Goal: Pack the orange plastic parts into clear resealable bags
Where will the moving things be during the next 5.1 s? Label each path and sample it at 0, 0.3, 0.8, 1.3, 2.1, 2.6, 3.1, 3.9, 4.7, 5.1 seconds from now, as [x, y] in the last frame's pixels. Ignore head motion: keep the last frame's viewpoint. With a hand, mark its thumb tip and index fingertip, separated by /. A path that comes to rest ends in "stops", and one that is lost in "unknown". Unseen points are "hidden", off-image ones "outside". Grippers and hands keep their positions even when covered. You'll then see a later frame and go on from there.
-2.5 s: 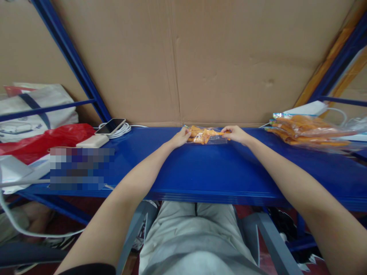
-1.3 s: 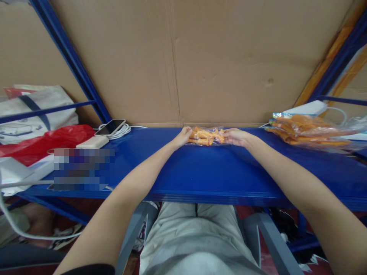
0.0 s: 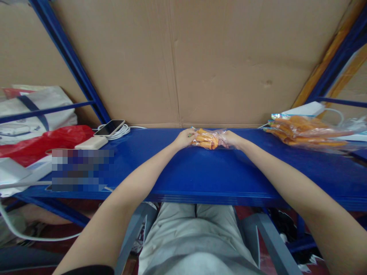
clear resealable bag of orange plastic parts: [207, 139] [207, 139] [206, 139] [208, 140] [205, 137] [205, 142] [209, 146] [202, 152] [203, 151] [205, 153]
left hand: [197, 134]/[198, 136] [196, 134]/[198, 136] [195, 133]/[197, 135] [195, 135]/[197, 137] [191, 129]/[192, 131] [187, 127]/[189, 132] [191, 131]/[194, 135] [188, 136]/[186, 135] [183, 136]/[190, 138] [185, 137]/[190, 140]
right hand: [213, 136]/[218, 142] [215, 140]/[219, 143] [217, 144]/[218, 144] [215, 128]/[221, 141] [216, 132]/[219, 135] [228, 127]/[229, 130] [220, 134]/[221, 136] [217, 137]/[217, 137] [218, 139]/[216, 140] [210, 135]/[216, 141]

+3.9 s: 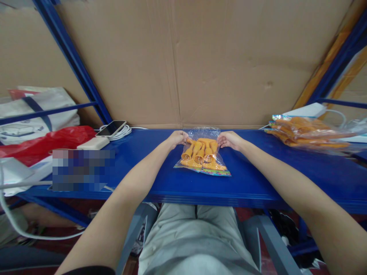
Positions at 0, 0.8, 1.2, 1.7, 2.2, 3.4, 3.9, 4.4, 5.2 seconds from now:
clear resealable bag of orange plastic parts: [202, 153] [204, 152] [206, 154] [207, 158] [205, 153] hidden [315, 124] stops
left hand: [189, 137]/[187, 136] [183, 137]/[191, 139] [186, 138]/[191, 142] [193, 137]/[197, 142] [187, 136]/[193, 139] [188, 141]/[193, 140] [189, 141]/[193, 140] [189, 141]/[193, 141] [187, 143]/[185, 139]
right hand: [217, 138]/[218, 138] [219, 140]/[217, 141] [210, 137]/[217, 142] [208, 144]/[211, 147] [208, 140]/[208, 140] unknown

